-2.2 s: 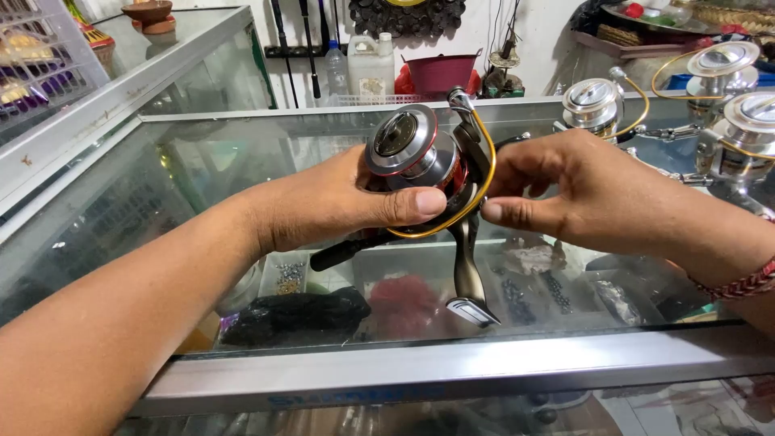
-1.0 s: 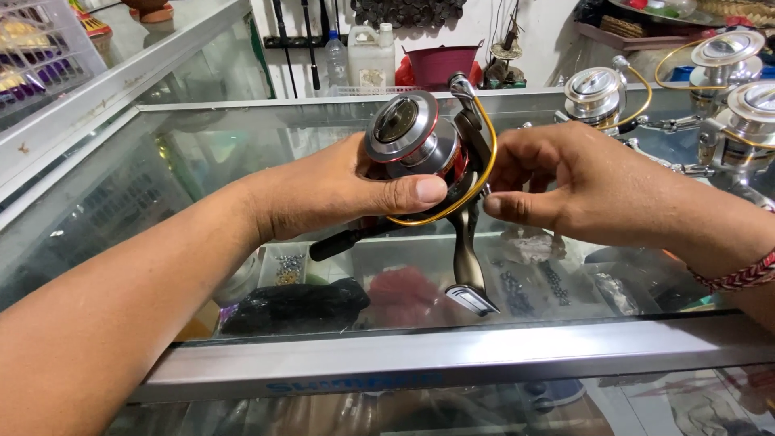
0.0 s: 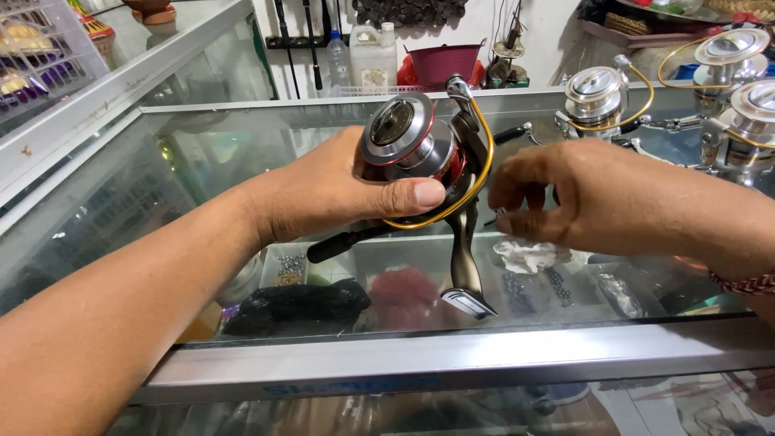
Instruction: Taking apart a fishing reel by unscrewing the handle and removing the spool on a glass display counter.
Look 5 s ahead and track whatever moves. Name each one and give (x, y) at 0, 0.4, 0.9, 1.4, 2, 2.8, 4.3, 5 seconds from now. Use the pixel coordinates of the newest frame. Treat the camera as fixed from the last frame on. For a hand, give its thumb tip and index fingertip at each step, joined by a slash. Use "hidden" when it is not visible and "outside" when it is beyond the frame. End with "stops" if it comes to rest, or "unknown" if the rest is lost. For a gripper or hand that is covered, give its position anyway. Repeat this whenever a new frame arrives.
dark spinning reel body with gold bail: (455, 184) (461, 181) (456, 184) (446, 166) (437, 171) (486, 77) (444, 153) (457, 176)
reel crank handle with dark grip: (351, 239) (368, 239) (373, 243) (360, 220) (353, 229) (341, 236) hidden (230, 256)
small metal handle screw cap: (499, 218) hidden hidden hidden hidden (495, 219) (328, 224) (328, 230)
dark round drag knob: (390, 124) (402, 120) (400, 121) (405, 83) (396, 89) hidden (412, 70) (378, 159)
silver and red spool: (413, 143) (422, 139) (422, 144) (422, 115) (413, 122) (497, 36) (426, 102) (411, 164)
left hand: (435, 193)/(442, 189) (455, 188)/(459, 170) (386, 176)/(424, 173) (399, 195)/(415, 191) (390, 210)/(412, 199) (374, 231)/(400, 203) (324, 228)/(337, 214) (363, 168)/(381, 142)
right hand: (500, 227)/(496, 213) (501, 307)/(462, 263) (471, 322)/(462, 286) (469, 292)/(456, 264) (464, 294)/(449, 270) (492, 187)/(487, 171) (457, 254)/(445, 234) (494, 271)/(491, 269)

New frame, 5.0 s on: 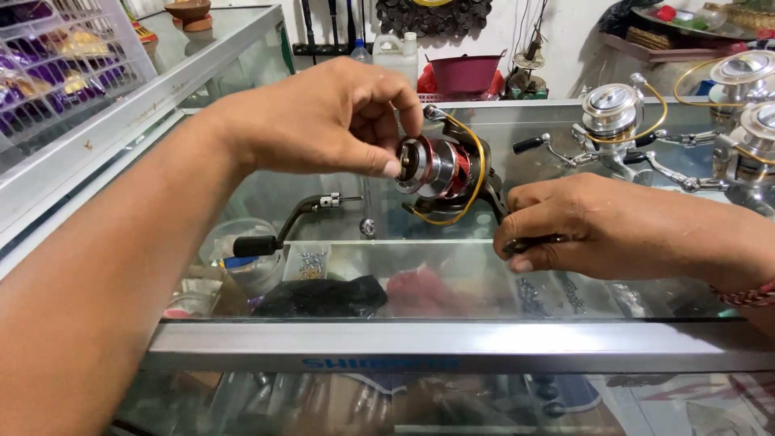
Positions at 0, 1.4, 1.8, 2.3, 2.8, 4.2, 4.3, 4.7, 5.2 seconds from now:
dark spinning reel body with gold bail: (478, 179) (481, 182) (481, 179) (481, 175) (486, 185) (534, 217) stops
dark round drag knob: (408, 161) (409, 169) (416, 165) (414, 166) (422, 182) (453, 220) (460, 224) stops
silver and red spool: (436, 167) (439, 173) (443, 170) (443, 171) (448, 184) (484, 217) stops
left hand: (395, 168)/(412, 145) (390, 179)/(417, 151) (411, 167)/(382, 179) (411, 165)/(375, 180) (410, 186)/(405, 186) (444, 215)/(416, 241) (462, 249)/(440, 285) (411, 239)/(432, 240) (430, 283)/(469, 255)
right hand: (510, 267)/(507, 266) (527, 270)/(518, 273) (529, 267)/(521, 276) (529, 268)/(520, 274) (543, 289)/(540, 286) (582, 272)/(621, 305) (582, 271)/(618, 305) (581, 270)/(620, 302) (581, 272)/(625, 305)

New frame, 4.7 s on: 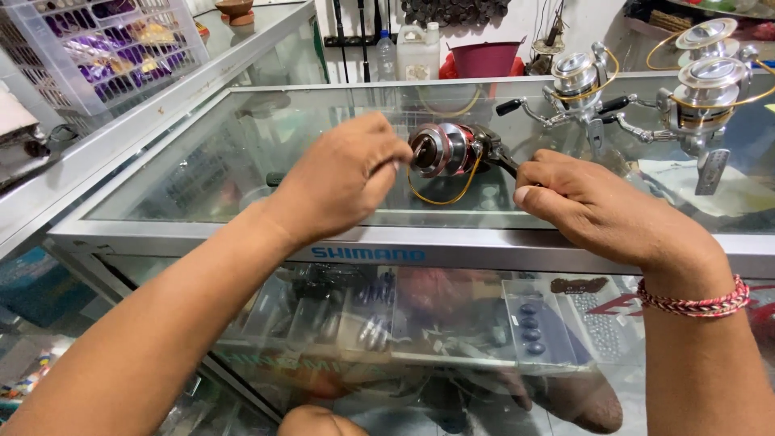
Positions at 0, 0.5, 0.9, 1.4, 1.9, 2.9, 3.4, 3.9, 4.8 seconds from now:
left hand: (390, 160)/(408, 165) (403, 192)/(431, 170) (402, 192)/(423, 175) (395, 167)/(410, 144) (414, 147)/(415, 153) (401, 156)/(407, 149) (390, 140)/(399, 154) (404, 167)/(426, 147) (420, 185)/(433, 143)

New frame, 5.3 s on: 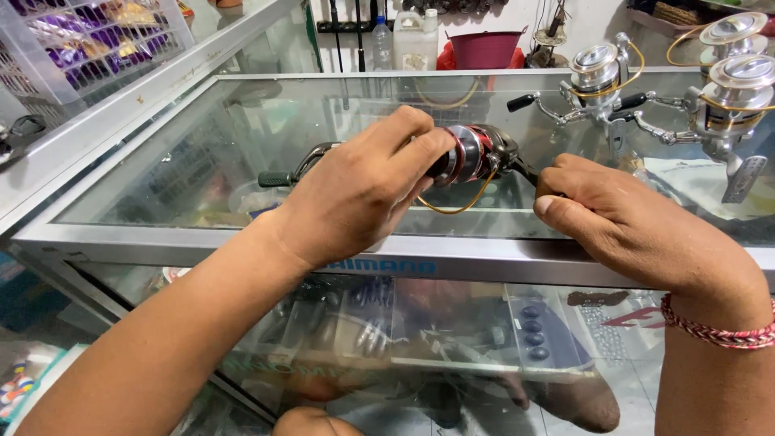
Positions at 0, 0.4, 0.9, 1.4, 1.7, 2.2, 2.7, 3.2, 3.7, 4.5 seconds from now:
dark round drag knob: (438, 161) (432, 156) (433, 158) (366, 153) (340, 169) hidden hidden hidden hidden hidden
silver and red spool: (464, 154) (461, 153) (465, 155) (452, 156) (452, 157) (453, 157) (451, 156) (458, 156) (355, 157) (361, 152)
left hand: (425, 168)/(448, 143) (447, 177)/(422, 146) (439, 173)/(438, 141) (374, 165)/(369, 144) (341, 182)/(343, 164) (363, 165)/(378, 162) (381, 153)/(388, 118) (437, 179)/(464, 139) (339, 183)/(339, 162) (376, 146)/(389, 110)

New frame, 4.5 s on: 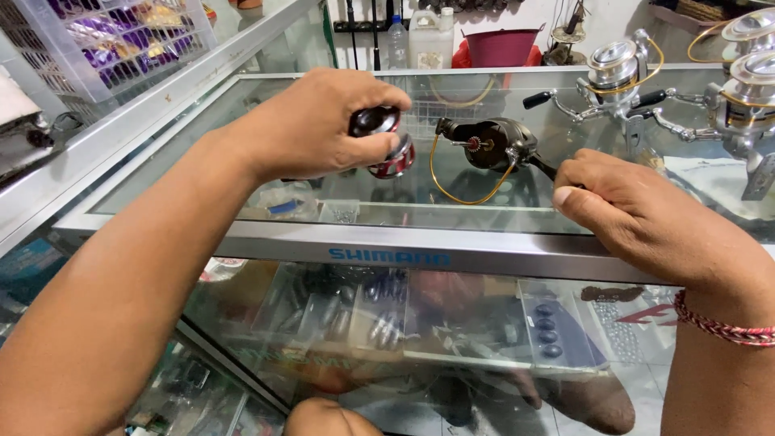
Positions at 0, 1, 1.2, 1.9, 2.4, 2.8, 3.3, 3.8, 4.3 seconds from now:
dark spinning reel body with gold bail: (499, 144) (501, 144) (503, 145) (512, 147) (502, 145) (501, 145) (502, 146) (539, 100) (466, 50)
silver and red spool: (384, 143) (327, 111) stops
small red spool washer: (473, 144) (474, 145) (474, 144) hidden hidden (372, 164) hidden hidden hidden
left hand: (394, 140)/(407, 105) (377, 91)/(365, 62) (459, 152)/(480, 116) (454, 141)/(457, 153) (413, 140)/(393, 153) (358, 162)/(354, 174) (350, 162)/(337, 179) (392, 173)/(401, 145) (510, 129)/outside
right hand: (559, 189)/(578, 218) (561, 188)/(588, 220) (560, 189)/(583, 219) (562, 188)/(589, 216) (563, 189)/(595, 215) (563, 189)/(588, 219) (566, 190)/(584, 220) (625, 127)/(612, 168) (551, 122)/(534, 144)

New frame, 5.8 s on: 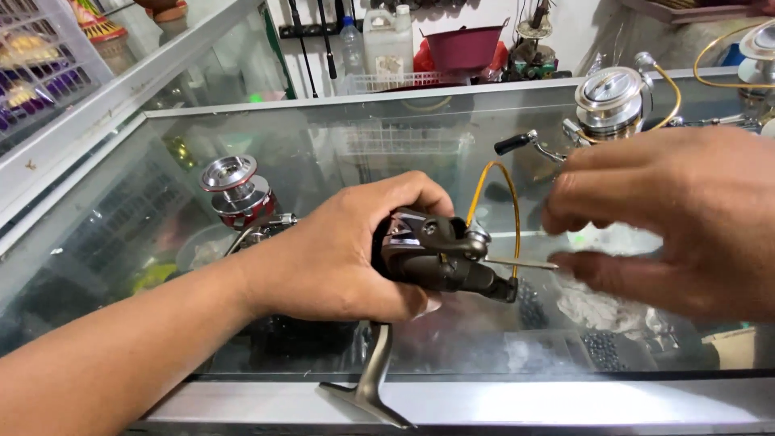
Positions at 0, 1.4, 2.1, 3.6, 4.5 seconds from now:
dark spinning reel body with gold bail: (418, 252) (407, 252) (420, 236) (413, 214) (422, 230)
crumpled white tissue: (602, 291) (602, 291) (586, 286) (533, 180) (502, 231)
left hand: (428, 304)/(448, 235) (415, 309)/(441, 236) (436, 286)/(445, 217) (442, 260)/(435, 209) (444, 283)/(444, 222)
right hand: (559, 267)/(555, 237) (575, 325)/(559, 266) (585, 315)/(563, 293) (515, 205)/(492, 172) (515, 174)/(489, 159)

